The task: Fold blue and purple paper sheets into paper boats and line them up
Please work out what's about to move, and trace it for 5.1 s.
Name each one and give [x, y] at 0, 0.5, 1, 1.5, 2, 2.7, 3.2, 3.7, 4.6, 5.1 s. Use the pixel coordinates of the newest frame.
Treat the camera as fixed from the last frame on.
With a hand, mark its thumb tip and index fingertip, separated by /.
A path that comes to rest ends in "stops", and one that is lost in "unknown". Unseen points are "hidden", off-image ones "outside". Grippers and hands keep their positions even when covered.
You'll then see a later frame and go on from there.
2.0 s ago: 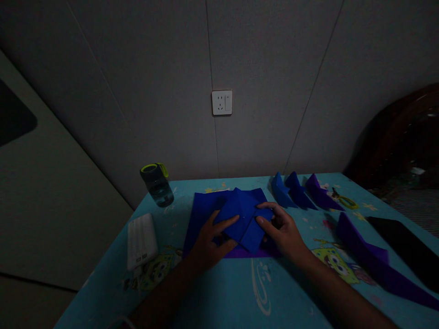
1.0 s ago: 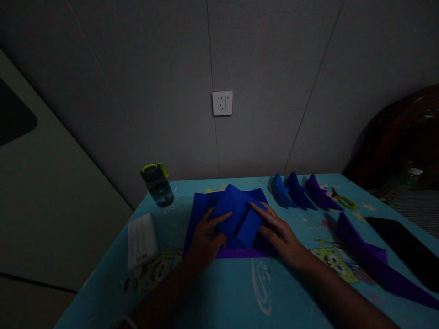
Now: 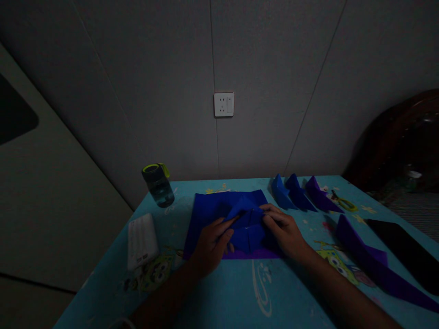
blue folded paper boat: [247, 224] [247, 225] [246, 223] [243, 220] [244, 222] [236, 225] [239, 226] [238, 225] [240, 228] [233, 226]
left hand: [232, 230]/[239, 218] [236, 229]/[234, 238] [232, 223]/[228, 232] [230, 228]/[230, 230] [231, 224]/[226, 207] [226, 217]/[230, 223] [229, 221]/[226, 206] [242, 243]/[227, 205] [232, 232]/[239, 221] [236, 227]/[229, 222]
right hand: [262, 216]/[259, 227] [262, 215]/[261, 201] [263, 209]/[258, 208] [265, 211]/[261, 216] [263, 213]/[265, 212] [252, 228]/[245, 219] [243, 234]/[245, 242] [244, 237]/[241, 240] [261, 226]/[246, 224] [243, 236]/[244, 208]

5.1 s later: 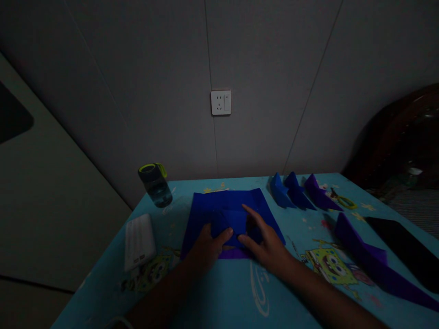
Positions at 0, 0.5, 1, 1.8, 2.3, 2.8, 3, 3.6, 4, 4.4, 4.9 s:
blue folded paper boat: [230, 226] [241, 246] [243, 245] [233, 225] [236, 223] [238, 224] [240, 231] [241, 230] [238, 224] [235, 227] [229, 225]
left hand: [233, 227]/[227, 222] [245, 249]/[249, 236] [242, 243]/[242, 223] [213, 218]/[211, 217] [225, 223]/[224, 209] [233, 236]/[230, 217] [235, 244]/[233, 222] [234, 235]/[232, 225] [237, 237]/[234, 245] [229, 225]/[225, 239] [221, 217]/[214, 237]
right hand: [240, 236]/[241, 208] [239, 233]/[240, 238] [246, 226]/[247, 232] [257, 215]/[261, 211] [255, 218]/[260, 211] [250, 232]/[252, 215] [251, 236]/[256, 221] [251, 227]/[256, 228] [249, 221]/[250, 241] [252, 224]/[247, 258] [250, 231]/[243, 261]

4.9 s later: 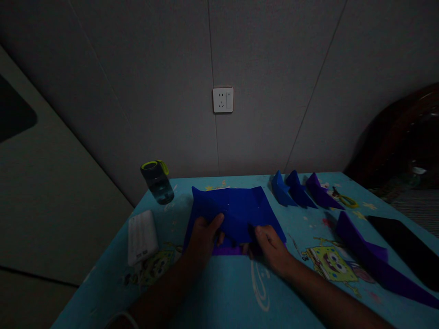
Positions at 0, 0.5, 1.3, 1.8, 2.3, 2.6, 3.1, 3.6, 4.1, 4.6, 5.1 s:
blue folded paper boat: [230, 222] [219, 227] [222, 223] [235, 231] [243, 221] [243, 220] [229, 212] [263, 226] [336, 258] [336, 256] [336, 250]
left hand: [222, 214]/[216, 234] [221, 210]/[224, 211] [231, 218]/[240, 230] [234, 221]/[233, 213] [241, 225]/[248, 237] [242, 226]/[247, 230] unknown
right hand: [251, 227]/[244, 257] [234, 248]/[237, 278] [247, 230]/[243, 249] [240, 225]/[241, 237] [247, 218]/[253, 227] [246, 218]/[250, 228] [239, 231]/[239, 206] [279, 251]/[271, 233] [346, 286]/[352, 267] [358, 287]/[358, 289] [362, 283]/[368, 289]

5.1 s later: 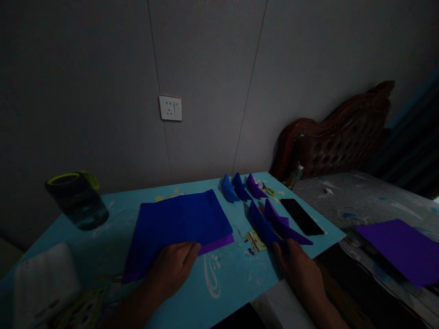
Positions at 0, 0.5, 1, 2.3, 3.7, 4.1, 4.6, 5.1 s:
creased blue paper sheet: [180, 225] [180, 225] [180, 225] [186, 214] [186, 194] [198, 198] [192, 204] [195, 211]
left hand: [197, 244]/[199, 260] [183, 232]/[185, 233] [150, 223]/[148, 215] [145, 214]/[145, 214] [147, 211]/[142, 209] [160, 213]/[154, 209] [172, 219]/[171, 214] [127, 206]/[153, 206]
right hand: [277, 245]/[281, 248] [225, 256]/[221, 253] [212, 214]/[214, 208] [222, 198]/[223, 192] [225, 190]/[220, 187] [208, 209]/[214, 195] [211, 210]/[209, 198] [213, 199]/[217, 197]

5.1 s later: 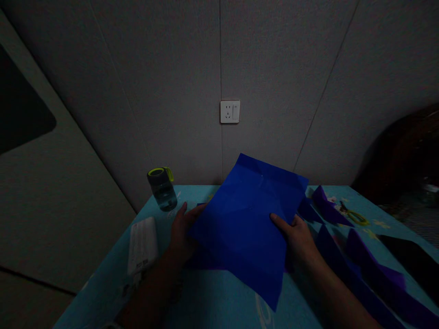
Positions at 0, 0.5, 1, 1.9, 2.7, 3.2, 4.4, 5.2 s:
creased blue paper sheet: [250, 223] [248, 237] [253, 247] [245, 227] [244, 228] [244, 232] [244, 234] [238, 243]
left hand: [192, 203]/[210, 205] [219, 220]/[222, 213] [218, 224]/[222, 221] [219, 217]/[215, 207] [219, 221]/[216, 206] [219, 233]/[232, 217] [222, 238]/[233, 218] [226, 236]/[232, 227]
right hand: [271, 213]/[274, 210] [267, 222]/[265, 214] [278, 210]/[274, 207] [268, 217]/[265, 208] [267, 219]/[263, 214] [263, 222]/[259, 216] [267, 233]/[253, 213] [262, 247]/[238, 235]

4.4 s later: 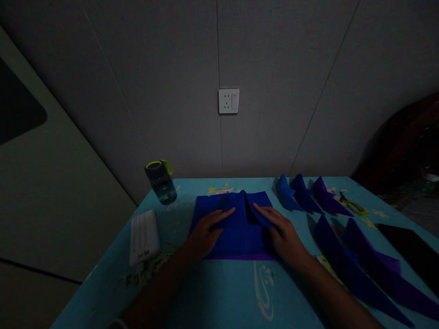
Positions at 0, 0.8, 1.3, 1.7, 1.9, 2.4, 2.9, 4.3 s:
creased blue paper sheet: [244, 225] [237, 234] [235, 234] [237, 236] [238, 238] [237, 240] [237, 239] [230, 221]
left hand: [221, 229]/[232, 209] [226, 227]/[231, 218] [224, 231]/[233, 226] [225, 239]/[239, 232] [233, 238]/[237, 233] [229, 239]/[230, 241] [230, 245]/[239, 239] [215, 215]/[218, 208]
right hand: [266, 224]/[253, 204] [262, 237]/[238, 226] [244, 271]/[236, 233] [245, 261]/[237, 238] [248, 243]/[241, 238] [247, 232]/[251, 233] [246, 240]/[241, 235] [245, 236]/[238, 217]

